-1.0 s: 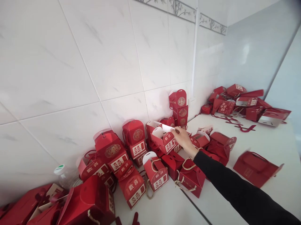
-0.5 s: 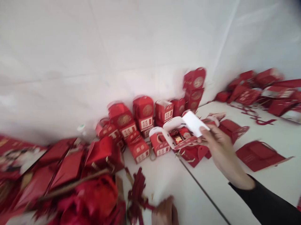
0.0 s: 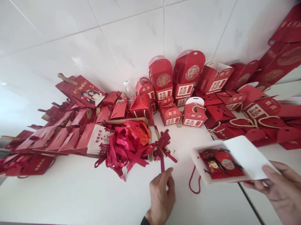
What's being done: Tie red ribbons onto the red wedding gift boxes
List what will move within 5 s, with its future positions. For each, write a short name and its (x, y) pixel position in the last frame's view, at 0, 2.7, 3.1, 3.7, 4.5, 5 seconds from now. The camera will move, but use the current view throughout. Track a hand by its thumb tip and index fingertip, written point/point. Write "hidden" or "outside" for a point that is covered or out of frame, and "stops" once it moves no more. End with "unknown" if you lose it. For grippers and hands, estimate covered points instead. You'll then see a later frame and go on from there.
small red gift box with rope handles: (223, 162) (201, 176) (201, 176) (196, 180) stops
red satin ribbon: hidden hidden hidden (234, 208) (236, 192) (234, 195)
left hand: (168, 176)/(174, 170) (183, 192)/(176, 174) (185, 163)/(180, 152) (189, 189)/(189, 180) (190, 191)/(186, 174) (185, 185)/(187, 172)

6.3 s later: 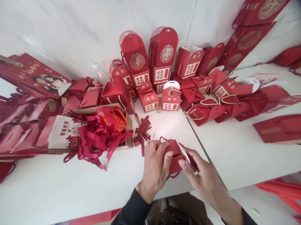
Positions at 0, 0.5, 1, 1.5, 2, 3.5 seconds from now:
red satin ribbon: (194, 164) (190, 155) (195, 156) (198, 160) (200, 159) (200, 159)
left hand: (169, 152)/(170, 145) (165, 161)/(169, 150) (172, 161)/(173, 149) (170, 155)/(177, 154) (175, 159)/(179, 154) (175, 158)/(179, 155)
right hand: (180, 160)/(178, 150) (193, 160)/(183, 147) (191, 153)/(188, 157) (186, 153)/(185, 162) (188, 154)/(186, 162) (184, 154)/(183, 161)

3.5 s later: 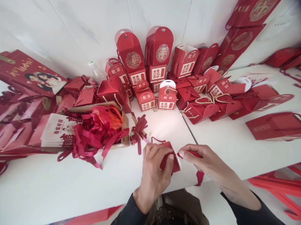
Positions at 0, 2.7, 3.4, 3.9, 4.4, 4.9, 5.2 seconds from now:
small red gift box with rope handles: (169, 158) (169, 158) (170, 160) (170, 161) (169, 165) (163, 169) (161, 170)
red satin ribbon: (195, 156) (183, 168) (183, 168) (183, 168) (183, 168) (183, 175) (183, 178)
left hand: (170, 155)/(174, 152) (164, 154)/(167, 159) (165, 155)/(168, 161) (166, 155)/(168, 161) (162, 159)/(166, 163) (155, 168)/(150, 160) (149, 173)/(144, 163)

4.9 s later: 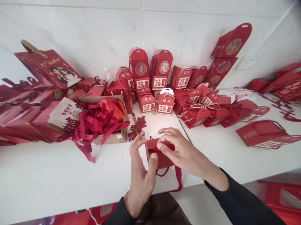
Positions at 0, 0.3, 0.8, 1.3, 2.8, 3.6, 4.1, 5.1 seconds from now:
small red gift box with rope handles: (159, 154) (156, 156) (155, 159) (155, 159) (158, 155) (158, 161) (161, 160) (158, 159)
red satin ribbon: (178, 172) (178, 176) (178, 178) (179, 180) (157, 151) (146, 161) (157, 159) (169, 152)
left hand: (151, 153)/(147, 144) (145, 158)/(140, 149) (144, 157)/(140, 149) (146, 158)/(142, 150) (133, 167)/(139, 166) (122, 154)/(132, 156) (129, 159)/(132, 160) (156, 154)/(157, 149)
right hand: (159, 144)/(158, 148) (154, 146)/(154, 150) (151, 145)/(151, 150) (151, 144)/(151, 150) (162, 150)/(158, 151) (162, 161)/(153, 153) (177, 157)/(171, 158) (186, 148)/(183, 161)

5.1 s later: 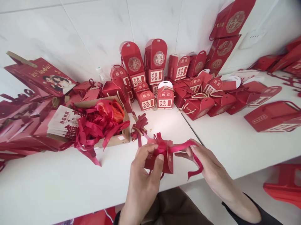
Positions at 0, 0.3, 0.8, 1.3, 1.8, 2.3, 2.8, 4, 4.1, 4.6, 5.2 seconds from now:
small red gift box with rope handles: (162, 157) (165, 160) (168, 163) stops
red satin ribbon: (174, 148) (176, 146) (168, 139) (159, 141) (164, 153) (166, 151) (166, 148) (165, 157) stops
left hand: (160, 153)/(160, 147) (152, 149)/(154, 151) (169, 151)/(168, 147) (159, 145)/(167, 157) (163, 153)/(167, 149) (160, 152)/(163, 150) (163, 152)/(163, 148) (148, 163)/(147, 165) (148, 164)/(147, 163) (153, 164)/(157, 156) (150, 160)/(159, 158)
right hand: (191, 143)/(188, 157) (186, 141)/(186, 158) (171, 137)/(167, 149) (170, 144)/(165, 143) (170, 147)/(163, 149) (169, 147)/(170, 152) (168, 147)/(170, 150) (180, 148)/(193, 158) (181, 146)/(188, 153) (182, 146)/(180, 148) (174, 147)/(173, 150)

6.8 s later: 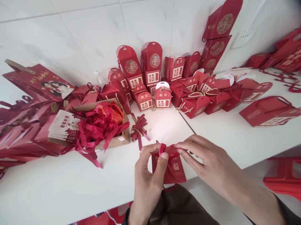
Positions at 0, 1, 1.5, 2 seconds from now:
red satin ribbon: (166, 150) (163, 150) (165, 156) (166, 154)
left hand: (164, 153)/(164, 149) (164, 147)/(166, 151) (164, 157)/(164, 157) (161, 159)/(165, 156)
right hand: (182, 148)/(174, 150) (172, 150)/(170, 153) (173, 159)/(166, 154) (169, 149)/(162, 149)

